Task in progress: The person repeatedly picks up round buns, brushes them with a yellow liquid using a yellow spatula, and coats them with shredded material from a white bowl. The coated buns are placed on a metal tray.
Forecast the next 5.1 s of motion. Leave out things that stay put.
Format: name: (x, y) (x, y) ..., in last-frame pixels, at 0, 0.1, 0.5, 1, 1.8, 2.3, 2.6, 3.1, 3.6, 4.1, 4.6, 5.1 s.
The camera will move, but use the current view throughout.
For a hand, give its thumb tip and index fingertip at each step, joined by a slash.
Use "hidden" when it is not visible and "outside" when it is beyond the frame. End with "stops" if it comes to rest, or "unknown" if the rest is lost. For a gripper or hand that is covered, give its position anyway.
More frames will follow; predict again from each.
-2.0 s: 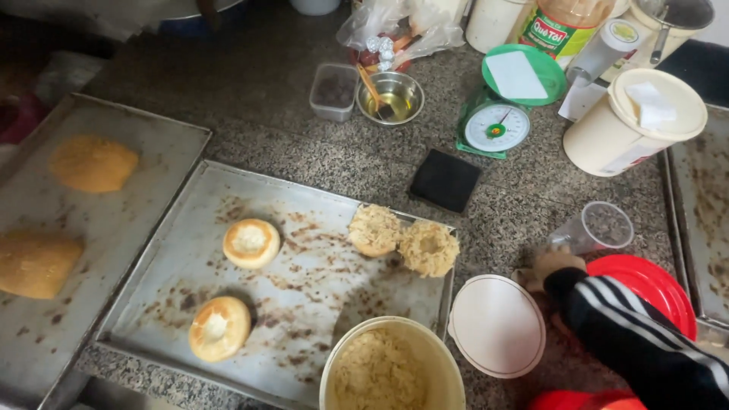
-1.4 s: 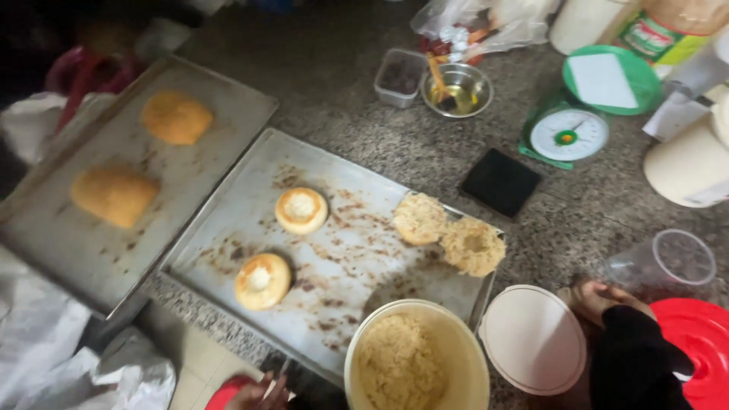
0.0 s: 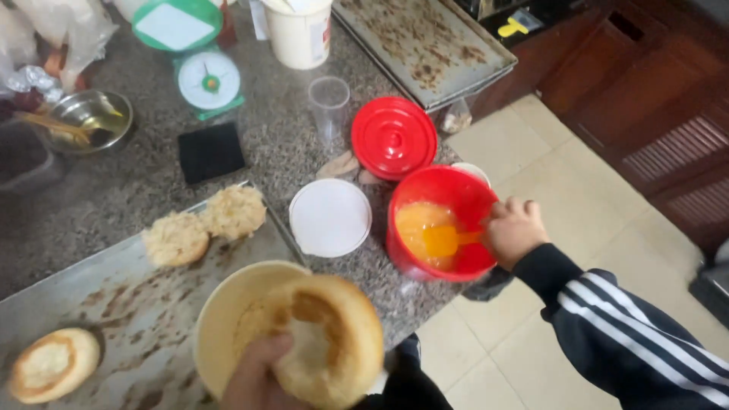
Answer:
round bun with hollow center: (325, 339) (370, 333) (402, 327) (389, 334) (380, 284) (382, 288) (394, 294) (417, 260) (450, 222) (458, 225) (475, 216) (461, 232)
yellow spatula: (458, 239) (458, 237) (451, 221) (430, 225) (434, 231) (438, 230) (445, 245) (495, 229) (508, 241) (515, 245) (537, 211) (548, 214)
left hand: (285, 339)/(307, 305) (332, 334)/(356, 311) (365, 330)/(396, 302) (348, 325)/(388, 295) (342, 278)/(383, 257) (345, 279)/(381, 263) (356, 283)/(389, 269) (407, 252)/(406, 231) (485, 231)/(418, 198) (449, 264)/(491, 208) (461, 204)/(470, 189) (436, 214)/(461, 204)
right hand: (483, 233)/(488, 230) (479, 229)/(485, 228) (478, 206)/(479, 212) (454, 223)/(455, 224) (450, 230)/(456, 236) (456, 233)/(455, 224) (468, 250)/(462, 240) (536, 250)/(523, 240) (548, 264)/(541, 249) (553, 261)/(543, 253) (567, 246)/(550, 241) (586, 244)/(577, 220)

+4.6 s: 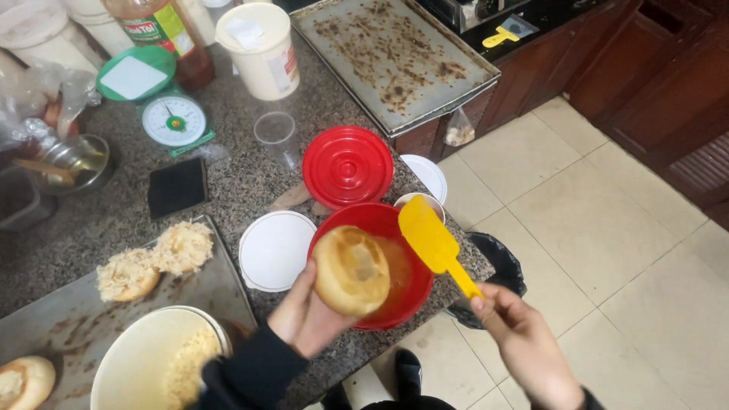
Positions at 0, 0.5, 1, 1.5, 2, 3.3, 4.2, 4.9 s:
round bun with hollow center: (351, 271) (343, 286) (321, 292) (329, 309) (331, 287) (311, 269) (316, 289) (300, 303)
yellow spatula: (447, 259) (436, 269) (414, 318) (418, 326) (437, 275) (407, 288) (457, 260) (412, 324)
left hand: (317, 263)/(352, 240) (301, 270)/(349, 254) (310, 295)/(323, 242) (308, 281)/(346, 279) (283, 269)/(338, 259) (265, 276)/(317, 245) (268, 296)/(317, 261) (254, 315)/(308, 264)
right hand: (473, 302)/(462, 292) (472, 307)/(469, 276) (460, 339)/(444, 313) (464, 342)/(442, 322) (477, 314)/(469, 289) (473, 310)/(457, 300) (478, 306)/(480, 288) (452, 349)/(433, 325)

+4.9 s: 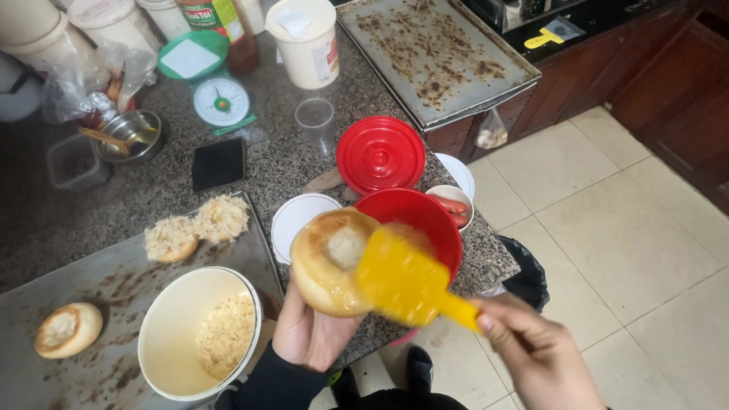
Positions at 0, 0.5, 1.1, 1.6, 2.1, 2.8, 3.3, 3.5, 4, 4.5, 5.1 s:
round bun with hollow center: (338, 262) (336, 274) (366, 267) (348, 246) (325, 240) (293, 253) (291, 248) (295, 243) (277, 234) (309, 245) (326, 239)
yellow spatula: (439, 298) (452, 275) (412, 241) (427, 280) (430, 243) (392, 264) (412, 234) (397, 239) (361, 262) (405, 273) (405, 246)
left hand: (298, 266)/(347, 230) (295, 264)/(343, 231) (375, 300)/(342, 241) (327, 263)/(343, 235) (298, 257)/(319, 222) (267, 263)/(287, 236) (288, 264)/(254, 235) (311, 261)/(250, 241) (319, 253)/(237, 242) (297, 253)/(315, 240) (322, 265)/(300, 228)
right hand: (477, 325)/(459, 302) (489, 298)/(472, 279) (468, 280)/(446, 256) (474, 279)/(468, 274) (485, 260)/(453, 242) (418, 258)/(399, 259) (457, 261)/(439, 241) (441, 280)/(425, 254) (397, 305)/(401, 291) (426, 301)/(440, 292) (441, 298)/(431, 267)

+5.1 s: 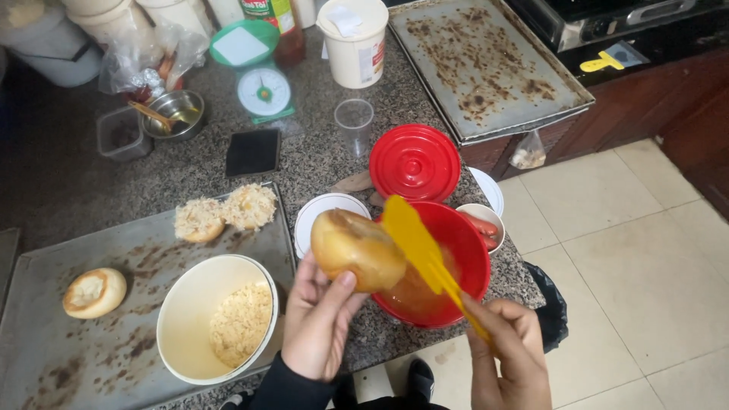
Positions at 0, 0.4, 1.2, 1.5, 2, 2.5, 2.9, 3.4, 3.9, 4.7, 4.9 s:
round bun with hollow center: (357, 251) (340, 248) (358, 314) (368, 283) (374, 303) (377, 302) (379, 314) (301, 288) (212, 330) (266, 327) (277, 329)
yellow spatula: (436, 270) (433, 277) (436, 274) (454, 259) (424, 287) (456, 300) (452, 272) (458, 267) (454, 272) (445, 268) (445, 268)
left hand: (350, 278)/(331, 235) (337, 281)/(314, 228) (382, 234)/(401, 201) (326, 270)/(372, 254) (354, 285)/(370, 259) (358, 288)/(374, 263) (360, 321)/(368, 258) (277, 294)/(293, 260) (217, 334)/(196, 299) (260, 335)/(286, 299) (295, 304)/(299, 299)
right hand: (468, 330)/(462, 297) (465, 329)/(455, 307) (477, 321)/(461, 298) (480, 332)/(473, 288) (480, 334)/(459, 302) (519, 324)/(495, 303) (516, 307)/(479, 284) (495, 292)/(485, 276) (446, 337)/(435, 310) (357, 399)/(355, 370) (328, 403)/(328, 377)

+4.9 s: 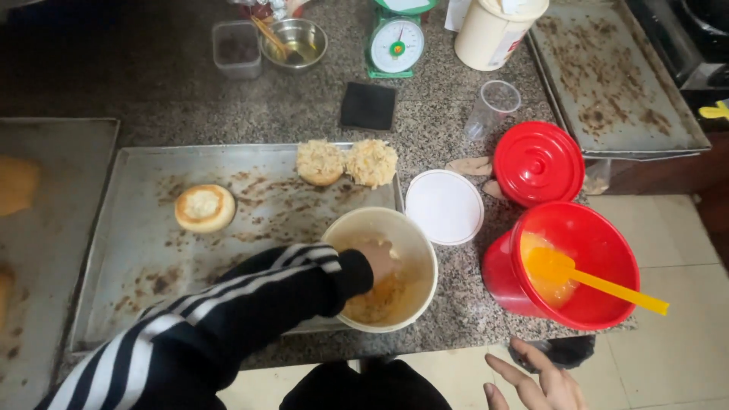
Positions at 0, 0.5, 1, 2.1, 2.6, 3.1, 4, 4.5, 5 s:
round bun with hollow center: (374, 289) (375, 289) (376, 288) (382, 260) (363, 241) (355, 236) (363, 239) (361, 243) (364, 246)
left hand: (399, 271)/(397, 266) (386, 258)/(381, 260) (367, 293)/(385, 263) (348, 258)/(370, 237) (336, 253)/(354, 235) (336, 248)/(355, 230) (343, 248)/(365, 230) (349, 253)/(373, 235) (353, 257)/(377, 237)
right hand: (489, 378)/(491, 354) (454, 355)/(449, 327) (476, 339)/(468, 313) (402, 269)/(407, 247) (459, 266)/(460, 262) (426, 279)/(427, 275) (411, 260)/(415, 256) (418, 247)/(416, 243) (424, 246)/(422, 243)

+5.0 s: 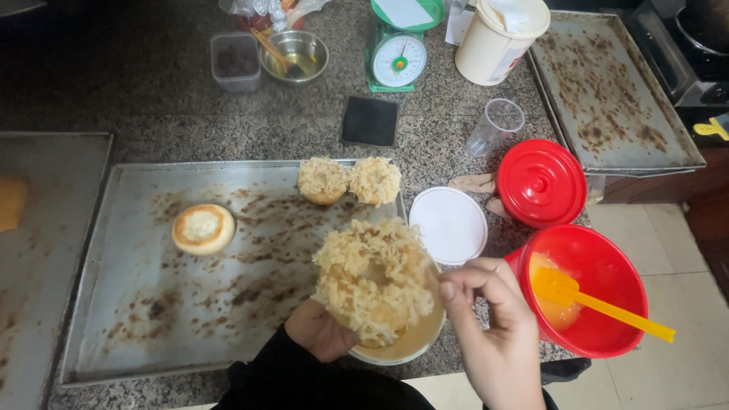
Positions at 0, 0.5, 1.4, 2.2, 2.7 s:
round bun with hollow center: (375, 280) (376, 283) (395, 296) (399, 295) (397, 288)
left hand: (364, 293)/(388, 270) (366, 294)/(392, 272) (366, 295)/(381, 266) (366, 292)/(385, 255) (365, 292)/(382, 252)
right hand: (443, 290)/(441, 287) (433, 287)/(439, 283) (395, 301)/(398, 285) (395, 305)/(396, 280) (384, 326)/(384, 303)

